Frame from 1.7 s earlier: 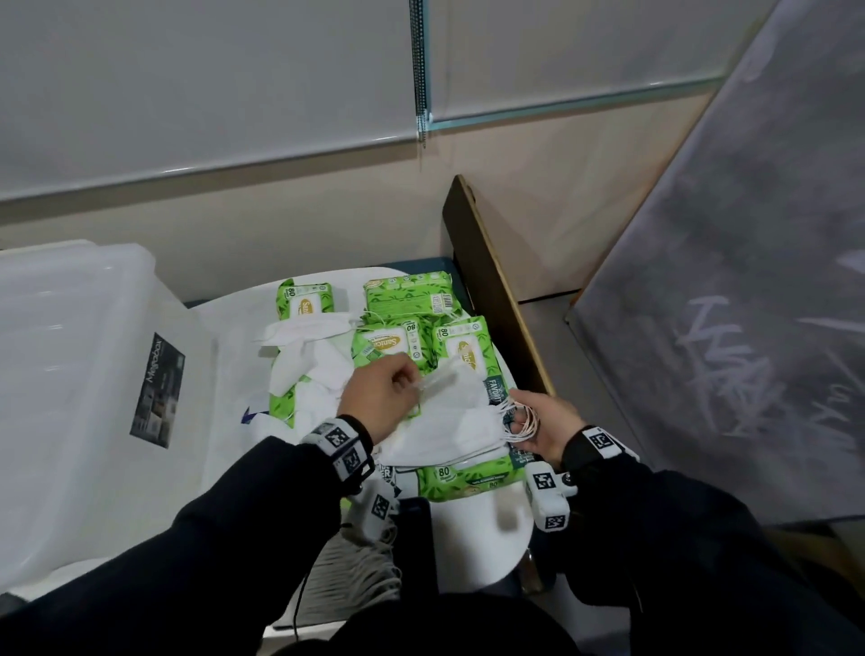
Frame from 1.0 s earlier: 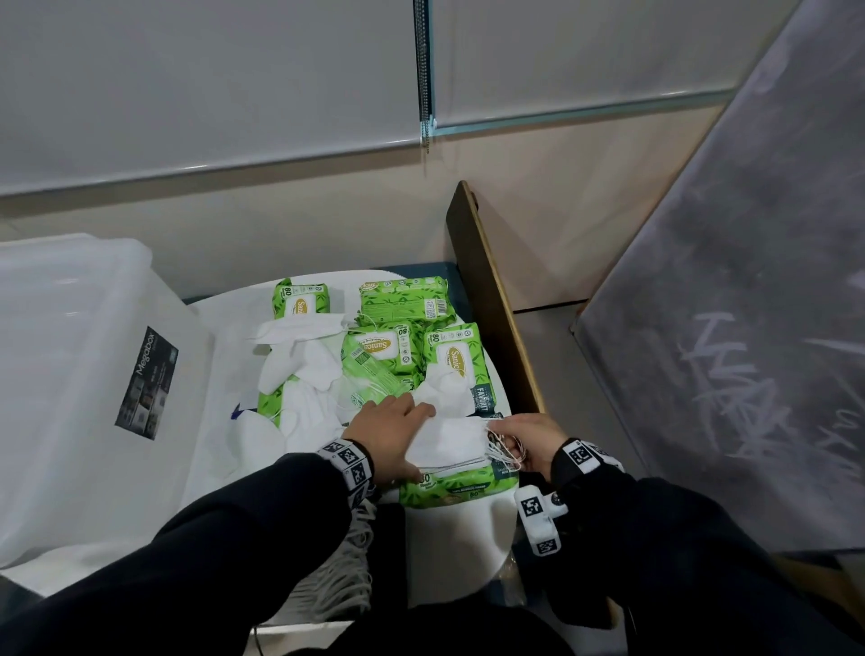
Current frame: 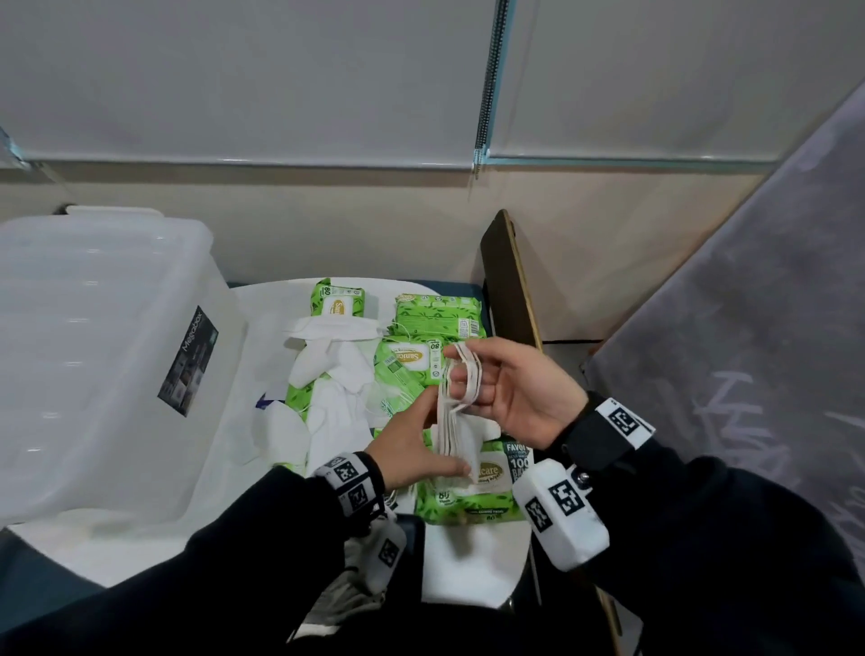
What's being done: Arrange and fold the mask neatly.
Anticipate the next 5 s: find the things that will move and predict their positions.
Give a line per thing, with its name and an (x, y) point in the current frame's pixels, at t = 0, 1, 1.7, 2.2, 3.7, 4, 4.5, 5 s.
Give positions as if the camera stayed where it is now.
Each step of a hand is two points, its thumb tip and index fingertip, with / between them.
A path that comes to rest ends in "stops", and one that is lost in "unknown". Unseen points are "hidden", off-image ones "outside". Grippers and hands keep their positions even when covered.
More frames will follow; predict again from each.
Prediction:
stack of white boat-shaped masks: (454, 433) (463, 460) (451, 459) (442, 467) stops
white boat-shaped mask: (338, 395) (338, 395) (338, 395) (338, 395) (280, 385) (292, 368) (407, 394) (432, 395)
left hand: (473, 470)/(460, 398) (393, 459)/(411, 429) (372, 434)/(378, 422) (335, 448)/(340, 435) (278, 367)/(281, 363) (286, 359)/(294, 339) (416, 378)/(417, 380) (433, 386)/(440, 374)
right hand: (464, 345)/(444, 352) (528, 481)/(532, 478) (532, 471)/(529, 464) (525, 476)/(527, 464) (404, 421)/(402, 408) (435, 392)/(422, 372) (442, 405)/(441, 392) (526, 401)/(518, 404)

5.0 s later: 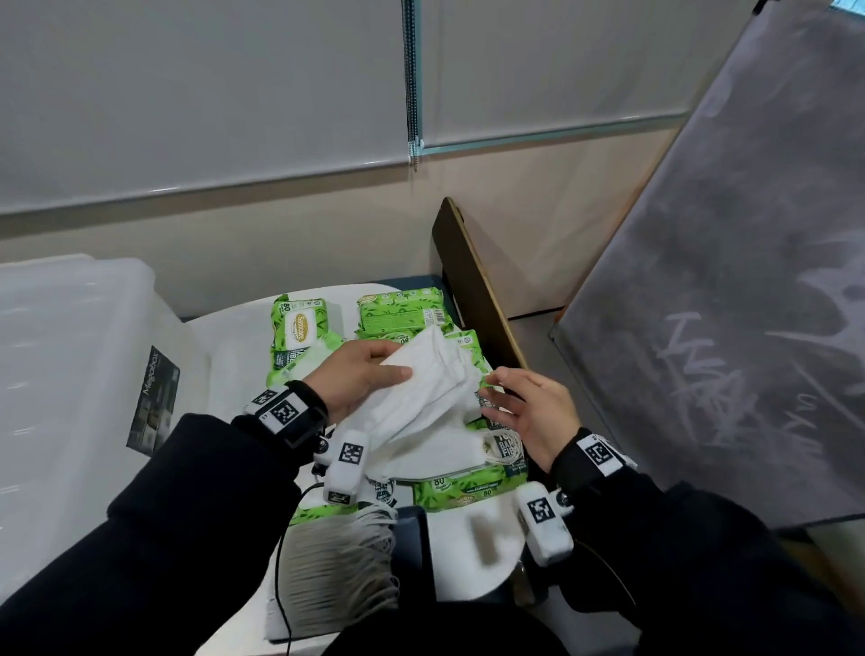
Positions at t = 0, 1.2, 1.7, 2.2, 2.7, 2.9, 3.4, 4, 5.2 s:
white boat-shaped mask: (408, 387) (454, 423) (443, 417) (424, 374) (425, 363) (434, 363) (443, 383) (462, 390) (411, 454)
left hand: (408, 377)/(412, 365) (375, 432)/(362, 438) (332, 411)/(332, 417) (331, 425)/(334, 426) (371, 421)/(356, 400) (392, 417)/(384, 388) (445, 437)/(451, 373) (389, 415)/(390, 426) (364, 433)/(374, 412)
right hand: (498, 374)/(491, 378) (540, 382)/(536, 383) (543, 386)/(550, 389) (513, 311)/(515, 315) (506, 294)/(509, 298) (493, 288)/(495, 297) (439, 298)/(439, 313) (515, 309)/(514, 320) (432, 444)/(431, 422)

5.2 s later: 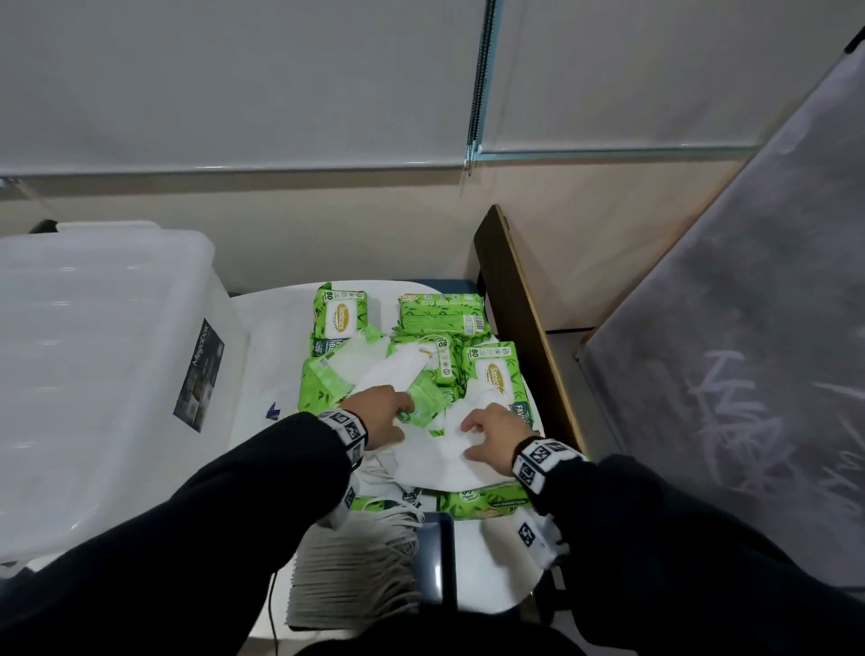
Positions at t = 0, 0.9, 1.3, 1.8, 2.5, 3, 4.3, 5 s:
stack of white boat-shaped masks: (446, 464) (450, 475) (450, 475) (450, 475) (450, 475) (450, 475) (460, 470) (458, 443)
white boat-shaped mask: (392, 372) (392, 372) (369, 389) (395, 382) (479, 406) (472, 443) (464, 462) hidden
left hand: (398, 432)/(409, 412) (288, 430)/(289, 415) (270, 422)/(276, 410) (296, 426)/(280, 428) (413, 347)/(401, 307) (407, 448)/(406, 435) (442, 488)/(445, 442) (430, 453)/(451, 423)
right hand: (465, 453)/(464, 430) (445, 443)/(452, 422) (389, 391)/(384, 354) (393, 393)/(405, 390) (485, 415)/(486, 409) (511, 439)/(515, 437) (483, 484)/(496, 438) (465, 458)/(477, 431)

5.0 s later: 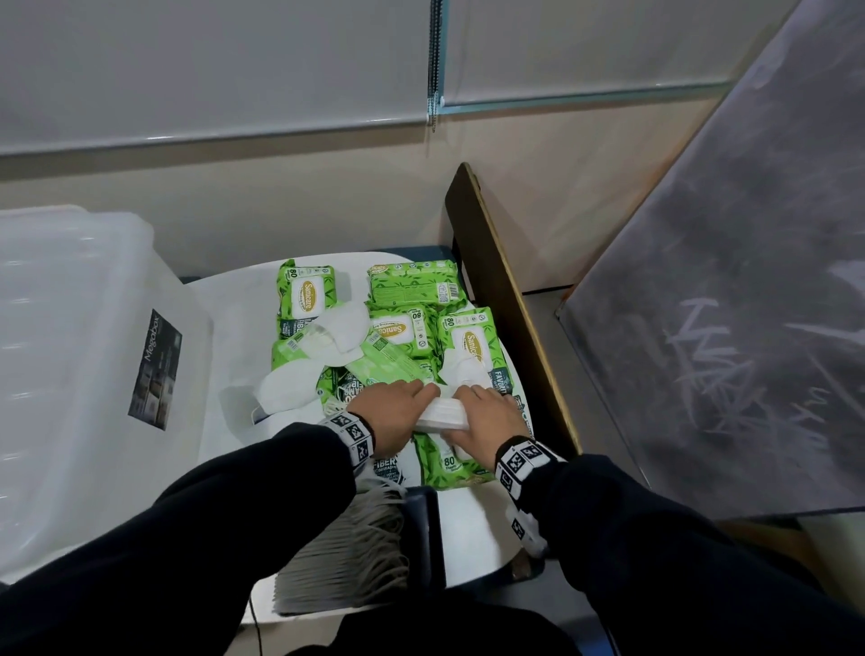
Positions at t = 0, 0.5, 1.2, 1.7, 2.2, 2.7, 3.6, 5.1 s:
stack of white boat-shaped masks: (439, 414) (443, 407) (463, 357) (419, 351) (417, 422) (419, 434) (440, 422) (339, 375)
left hand: (409, 429)/(429, 396) (421, 426)/(428, 388) (451, 430)/(444, 417) (274, 329)/(283, 347) (336, 418)/(335, 422) (379, 421)/(391, 390) (433, 436)/(428, 402) (334, 406)/(335, 381)
right hand: (445, 430)/(456, 402) (486, 419)/(489, 414) (531, 250)/(561, 249) (541, 351)/(556, 350) (499, 418)/(506, 417) (438, 424)/(445, 396) (440, 437)/(448, 407) (357, 392)/(342, 364)

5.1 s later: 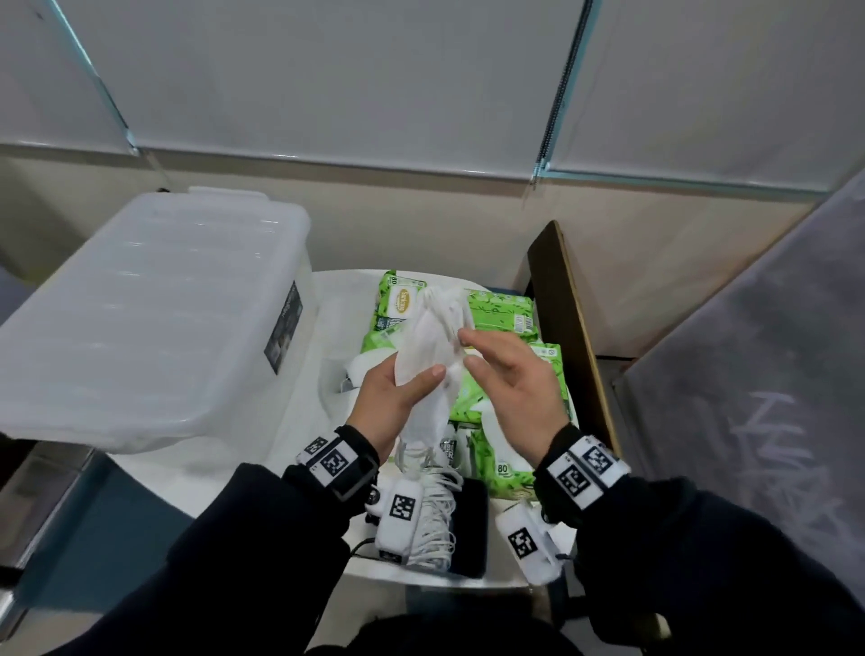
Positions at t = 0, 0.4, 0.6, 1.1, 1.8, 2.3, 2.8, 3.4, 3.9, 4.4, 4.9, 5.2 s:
stack of white boat-shaped masks: (428, 363) (358, 375) (347, 387) (390, 405) (409, 393) (390, 434) (345, 421) (326, 408) (391, 452) (414, 468) (413, 481) (402, 485)
left hand: (439, 371)/(440, 355) (372, 390)/(379, 367) (364, 396)/(376, 375) (383, 431)/(397, 432) (370, 423)/(373, 429) (365, 466)/(356, 437) (328, 467)/(340, 424) (325, 451)/(311, 421) (383, 482)/(384, 448) (389, 475)/(407, 452) (394, 476)/(408, 458) (379, 484)/(371, 492)
right hand: (469, 356)/(462, 333) (396, 326)/(421, 280) (350, 333)/(360, 292) (400, 359)/(391, 350) (388, 379)/(395, 363) (413, 395)/(394, 387) (340, 519)/(382, 428) (361, 572)/(375, 479) (364, 568)/(370, 498) (361, 572)/(372, 495) (431, 482)/(431, 459) (450, 490)/(448, 475)

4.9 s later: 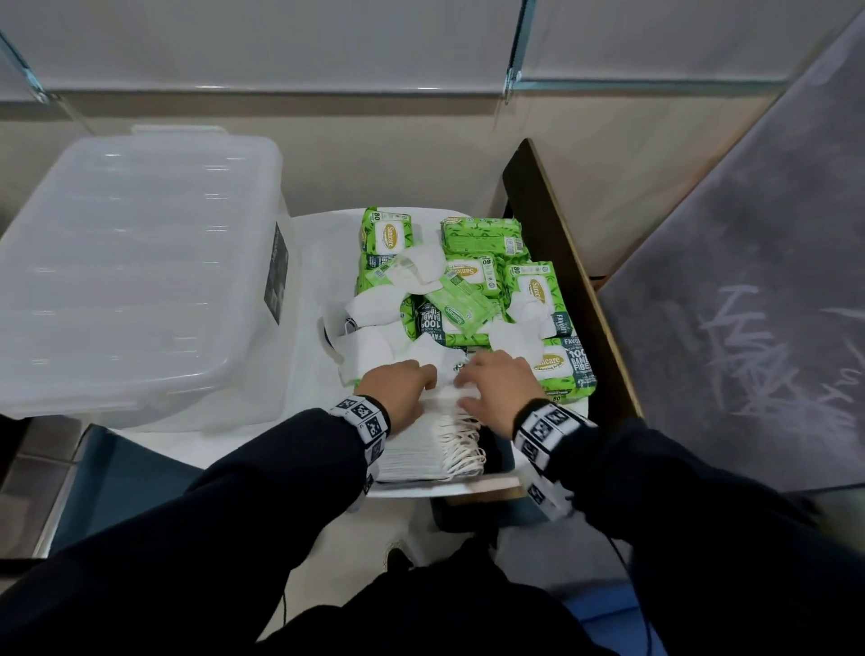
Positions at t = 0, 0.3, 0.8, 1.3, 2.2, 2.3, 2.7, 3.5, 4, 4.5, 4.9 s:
stack of white boat-shaped masks: (441, 402) (429, 408) (429, 416) (429, 416) hidden hidden hidden hidden hidden hidden hidden
white folded cone mask: (435, 358) (435, 358) (435, 358) (435, 358) (481, 294) (490, 289) (525, 295) (422, 336) (399, 344) (439, 340) (493, 332)
white folded cone mask: (515, 342) (515, 342) (515, 342) (514, 342) (552, 289) (548, 285) (541, 293) (432, 328) (401, 340) (444, 338) (504, 331)
left hand: (419, 402)/(430, 383) (408, 410)/(400, 420) (405, 420)/(384, 434) (401, 363)/(402, 369) (449, 299)/(446, 299) (464, 294)/(460, 292) (501, 294)/(495, 289) (406, 302)/(401, 303) (395, 340)/(384, 327) (430, 333)/(418, 324) (476, 326)/(467, 315)
right hand: (460, 399)/(455, 379) (473, 407)/(469, 394) (470, 405)/(473, 394) (503, 352)/(511, 352) (551, 302)/(556, 296) (542, 299)/(540, 293) (525, 307)/(513, 301) (437, 341)/(427, 327) (417, 338)/(418, 337) (458, 330)/(466, 335) (512, 327)/(515, 325)

